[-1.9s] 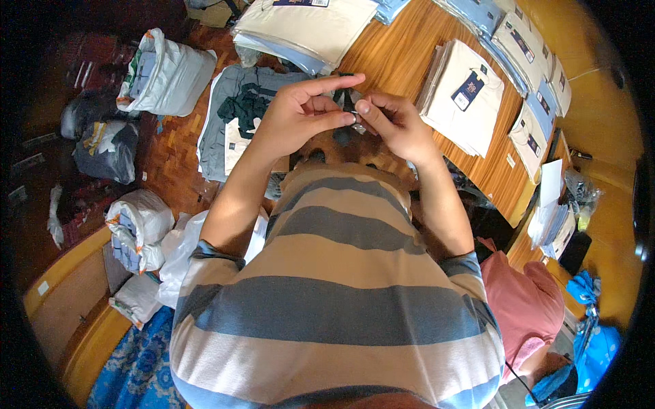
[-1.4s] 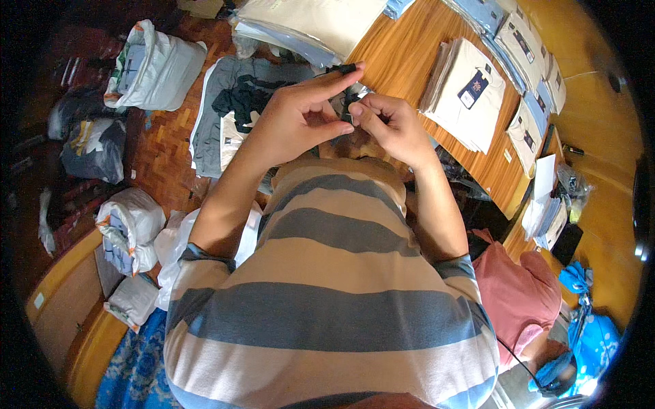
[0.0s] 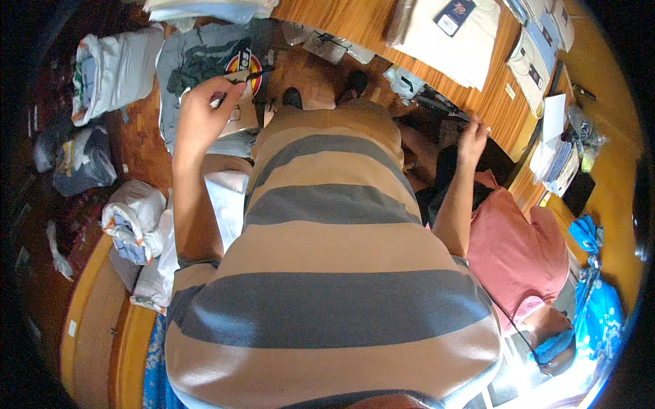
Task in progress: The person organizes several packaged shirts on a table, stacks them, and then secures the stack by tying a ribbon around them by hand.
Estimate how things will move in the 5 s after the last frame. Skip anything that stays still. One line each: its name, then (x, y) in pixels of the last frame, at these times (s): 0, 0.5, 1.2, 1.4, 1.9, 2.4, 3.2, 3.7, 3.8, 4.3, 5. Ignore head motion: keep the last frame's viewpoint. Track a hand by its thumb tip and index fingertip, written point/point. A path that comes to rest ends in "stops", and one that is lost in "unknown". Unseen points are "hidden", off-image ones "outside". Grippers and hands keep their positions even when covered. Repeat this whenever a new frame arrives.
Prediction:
stack of packaged cream shirts: (447, 33) (447, 33) (447, 33) (447, 33) (421, 21) (448, 43) (479, 58) (454, 51) (446, 30) (429, 27) (475, 19)
dark green ribbon: (244, 81) (530, 113) (530, 43) (467, 22) (422, 9) (389, 25) (448, 4) (482, 108) (474, 94) (470, 71) (518, 60)
small metal thread snips: (461, 113) (495, 101) stops
left hand: (240, 92)/(236, 87) (535, 131)/(542, 126) (511, 6)/outside outside outside (391, 21)/(404, 12) (433, 28)/(441, 28) (399, 43)/(391, 26) (393, 18)/(382, 10) outside (454, 45)/(458, 35)
right hand: (475, 115)/(470, 120) (512, 102)/(512, 63) (538, 85)/(531, 99) (503, 60)/(494, 60) (456, 32)/(453, 28) (461, 93)/(480, 66) (500, 4)/outside (466, 94)/(467, 67) (462, 77)/(466, 60) (468, 43)/(457, 62) (521, 48)/(514, 46)

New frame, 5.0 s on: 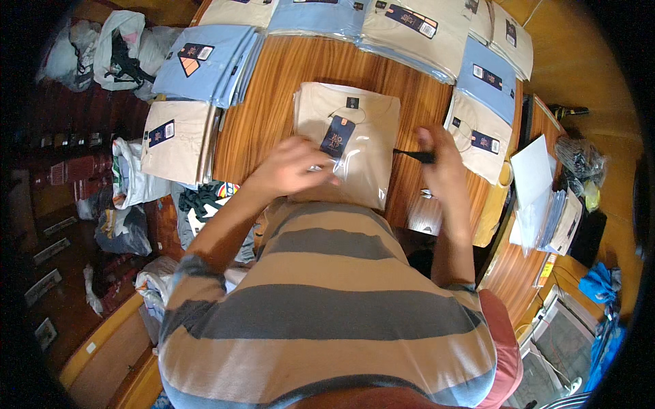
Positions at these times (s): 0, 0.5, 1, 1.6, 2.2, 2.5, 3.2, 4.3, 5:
stack of packaged cream shirts: (346, 143) (346, 143) (346, 143) (345, 134) (374, 125) (348, 142) (328, 129) (352, 136) (364, 137)
dark green ribbon: (414, 155) (377, 133) (377, 143) (372, 138) (388, 130) (352, 132) (335, 132) (353, 139) (364, 135)
left hand: (327, 179)/(326, 170) (376, 162)/(372, 152) (363, 159)/(360, 150) (361, 152)/(361, 148) (378, 123)/(377, 120) (339, 130)/(337, 126) (327, 133)/(326, 129) (290, 138)/(292, 130) (301, 104)/(307, 95)
right hand: (418, 137)/(420, 135) (376, 132)/(387, 117) (373, 156)/(377, 151) (377, 132)/(385, 132) (377, 182)/(400, 157) (360, 230)/(368, 171) (367, 52)/(358, 38) (419, 153)/(423, 161) (362, 132)/(366, 131)

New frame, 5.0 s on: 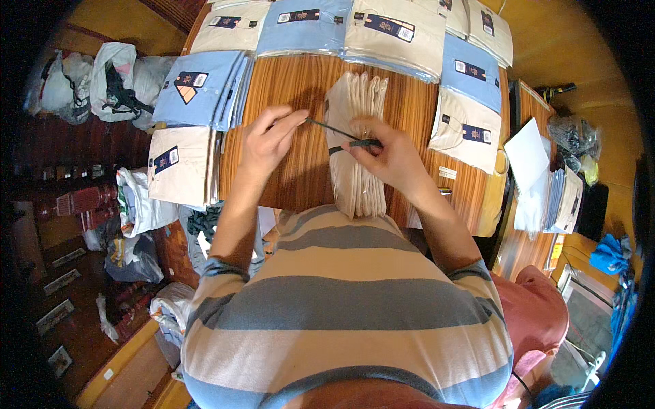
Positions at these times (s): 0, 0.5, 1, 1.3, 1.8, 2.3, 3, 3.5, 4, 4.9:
stack of packaged cream shirts: (357, 144) (355, 146) (361, 146) (354, 140) (359, 157) (364, 153) (360, 152) (367, 155) (372, 154) (361, 150)
dark green ribbon: (358, 142) (380, 149) (355, 146) (358, 137) (376, 161) (368, 158) (361, 152) (363, 156) (359, 153) (370, 146)
left hand: (296, 120)/(301, 111) (356, 148)/(363, 140) (370, 141)/(374, 138) (345, 124)/(359, 126) (366, 159)/(361, 159) (357, 163)/(362, 161) (350, 142)/(357, 134) (351, 143)/(355, 143) (347, 157)/(355, 139) (360, 156)/(362, 148)
right hand: (355, 140)/(360, 139) (367, 149)/(371, 151) (383, 129)/(403, 141) (384, 156)/(399, 165) (388, 157)/(401, 165) (380, 155)/(382, 155) (379, 162)/(380, 158) (389, 142)/(383, 157) (367, 158)/(369, 156) (370, 152)/(369, 147)

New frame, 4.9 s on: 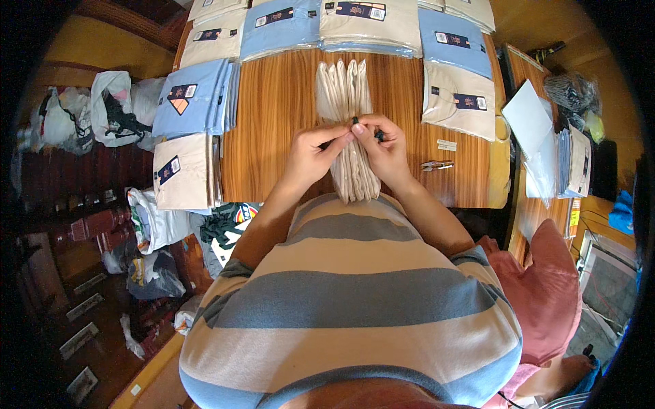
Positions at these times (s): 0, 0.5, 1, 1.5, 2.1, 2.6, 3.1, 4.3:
stack of packaged cream shirts: (348, 130) (349, 132) (347, 133) (350, 131) (354, 131) (356, 128) (354, 128) (305, 114)
dark green ribbon: (356, 125) (362, 130) (360, 135) (371, 141) (369, 145) (352, 135) (364, 136) (300, 105)
left hand: (348, 137)/(349, 128) (355, 131)/(358, 127) (361, 144)/(358, 142) (351, 154)/(362, 145) (354, 148)/(369, 137) (352, 132)/(353, 123) (363, 127)/(359, 125) (254, 136)/(286, 125)
right hand: (355, 130)/(354, 126) (367, 147)/(373, 136) (365, 125)/(376, 123) (374, 119)/(371, 123) (370, 139)/(365, 137) (365, 122)/(367, 114) (362, 190)/(375, 186) (341, 92)/(352, 82)

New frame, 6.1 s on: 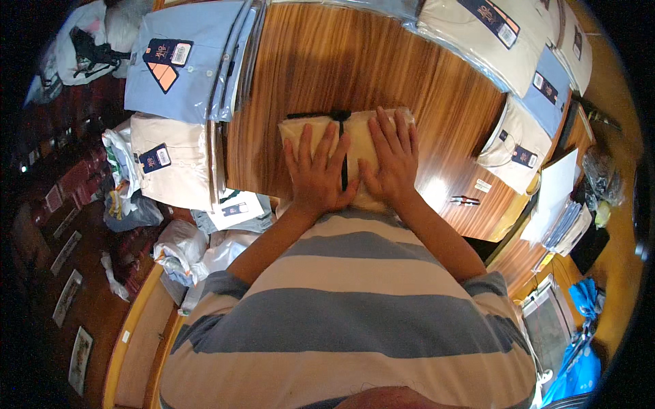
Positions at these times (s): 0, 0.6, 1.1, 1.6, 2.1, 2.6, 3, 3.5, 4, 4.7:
stack of packaged cream shirts: (348, 158) (345, 198) (349, 180) (351, 156) (343, 180) (344, 188) (356, 183) (362, 179) (367, 173) (372, 160)
dark green ribbon: (343, 148) (344, 158) (346, 153) (345, 148) (348, 154) (363, 138) (364, 139) (365, 140) (371, 135) (380, 134)
left hand: (353, 171)/(344, 134) (317, 160)/(305, 128) (352, 174)/(347, 135) (352, 180)/(346, 141) (353, 175)/(346, 136) (300, 147)/(331, 132) (317, 138)/(313, 119) (327, 136)/(315, 134) (327, 144)/(314, 118) (330, 79)/(325, 64)
right hand: (361, 158)/(373, 118) (397, 164)/(409, 132) (353, 169)/(367, 130) (354, 175)/(365, 136) (358, 168)/(369, 130) (362, 191)/(392, 164) (407, 161)/(412, 157) (412, 157)/(412, 156) (416, 167)/(419, 153) (401, 191)/(403, 187)

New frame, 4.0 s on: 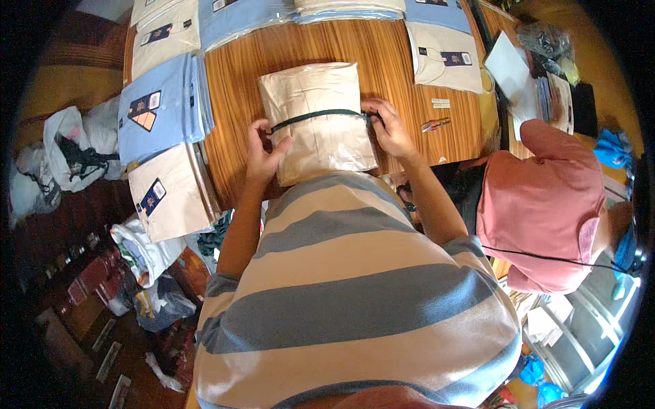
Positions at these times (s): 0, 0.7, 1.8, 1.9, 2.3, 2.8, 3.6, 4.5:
stack of packaged cream shirts: (318, 123) (319, 114) (322, 109) (322, 108) (320, 106) (317, 116) stops
dark green ribbon: (320, 112) (326, 107) (317, 111) (316, 112) (320, 114) (321, 115) (325, 123) (322, 128)
small metal thread snips: (435, 125) (435, 125) (435, 125) (435, 125) (422, 121) (381, 130) (344, 151) (342, 153)
left hand: (290, 137)/(272, 123) (268, 85)/(262, 79) (331, 140)/(339, 140) (333, 144)/(339, 142) (347, 149)/(350, 147) (346, 154)/(351, 153) (340, 164)/(344, 163) (340, 164)/(345, 166)
right hand: (372, 120)/(367, 106) (373, 146)/(374, 144) (357, 166)/(353, 159) (388, 151)/(385, 140) (423, 125)/(423, 113) (382, 129)/(382, 128) (338, 152)/(349, 155) (333, 157)/(343, 157)

